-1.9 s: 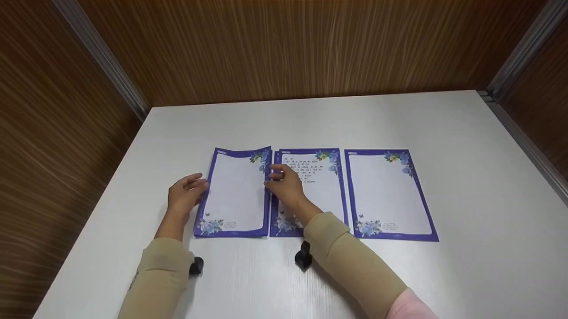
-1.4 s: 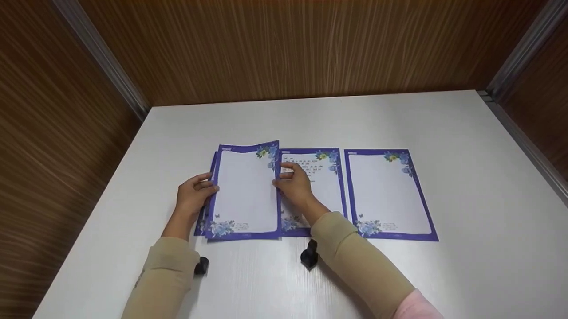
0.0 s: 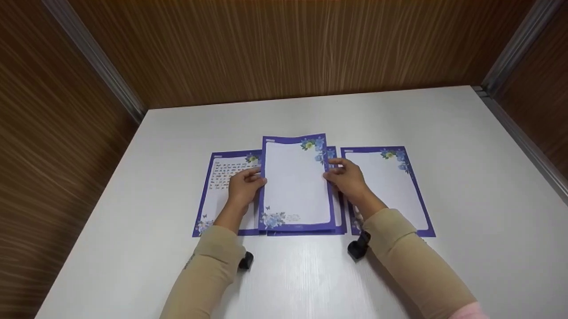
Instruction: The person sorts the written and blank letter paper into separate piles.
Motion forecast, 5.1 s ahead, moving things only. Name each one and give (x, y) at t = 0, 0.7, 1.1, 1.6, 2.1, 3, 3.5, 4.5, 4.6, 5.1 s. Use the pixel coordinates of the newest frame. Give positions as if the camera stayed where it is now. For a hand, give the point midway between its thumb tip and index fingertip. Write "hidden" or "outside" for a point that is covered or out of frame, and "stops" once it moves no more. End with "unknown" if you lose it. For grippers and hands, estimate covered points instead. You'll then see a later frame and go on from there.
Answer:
blank purple-bordered letter paper: (296, 184) (322, 183) (336, 182) (355, 184) (369, 185) (384, 189) stops
left hand: (268, 173) (294, 171) (308, 170) (325, 172) (338, 173) (350, 176) (350, 177) (320, 164) (312, 164) (286, 163)
right hand: (331, 166) (357, 165) (371, 165) (390, 167) (402, 166) (418, 170) (422, 171) (400, 150) (394, 149) (365, 151)

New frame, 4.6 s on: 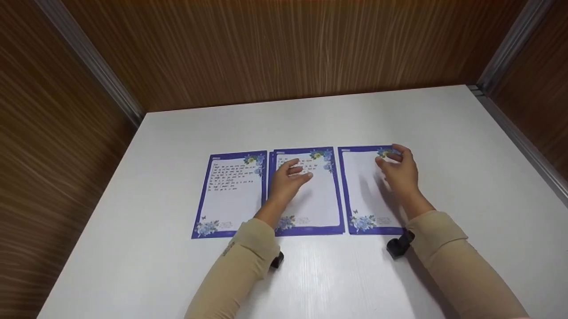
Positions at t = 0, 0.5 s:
left hand: (310, 165) (284, 164)
right hand: (390, 149) (361, 151)

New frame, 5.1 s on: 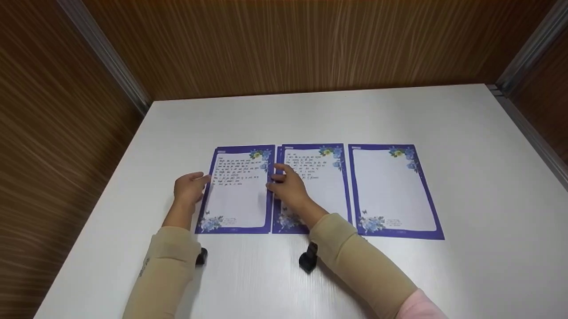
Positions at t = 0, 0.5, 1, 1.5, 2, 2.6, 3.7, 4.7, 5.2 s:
purple-bordered letter paper with long handwritten text: (239, 189) (240, 190) (252, 189) (269, 185) (287, 183) (303, 183) (311, 188) stops
left hand: (210, 173) (216, 173) (228, 171) (244, 169) (260, 166) (275, 166) (280, 170) (250, 165) (227, 165)
right hand: (275, 172) (277, 171) (287, 168) (306, 167) (324, 166) (340, 166) (349, 167) (324, 160) (301, 162)

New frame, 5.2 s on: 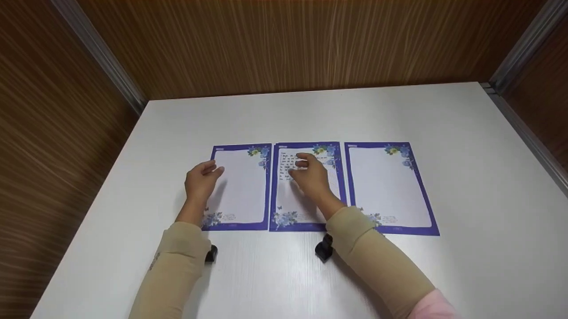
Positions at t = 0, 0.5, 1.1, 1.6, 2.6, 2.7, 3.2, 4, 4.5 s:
blank purple-bordered letter paper: (236, 187) (236, 187) (236, 187) (236, 187) (237, 185) (236, 185) (236, 186) (256, 179) (281, 175)
left hand: (224, 163) (214, 165) (212, 168) (210, 168) (212, 175) (213, 176) (215, 172) (232, 165) (255, 163)
right hand: (298, 161) (279, 166) (272, 169) (271, 170) (272, 170) (272, 171) (272, 168) (295, 163) (319, 162)

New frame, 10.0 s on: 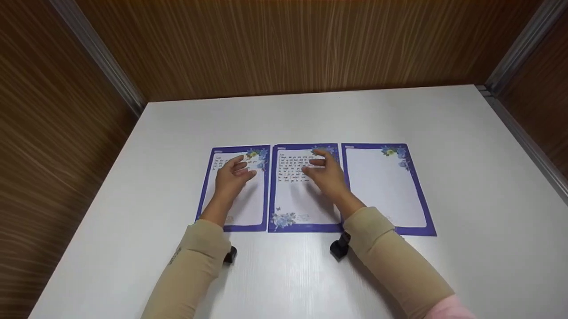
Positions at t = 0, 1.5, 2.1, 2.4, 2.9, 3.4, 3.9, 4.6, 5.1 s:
purple-bordered letter paper with short handwritten text: (234, 189) (234, 189) (234, 189) (235, 189) (238, 191) (253, 188) (271, 182) (294, 180) (303, 183)
left hand: (255, 162) (206, 167) (207, 166) (204, 166) (213, 171) (227, 173) (245, 168) (268, 167) (275, 169)
right hand: (313, 157) (271, 170) (270, 171) (271, 170) (274, 168) (287, 167) (307, 165) (329, 164) (338, 165)

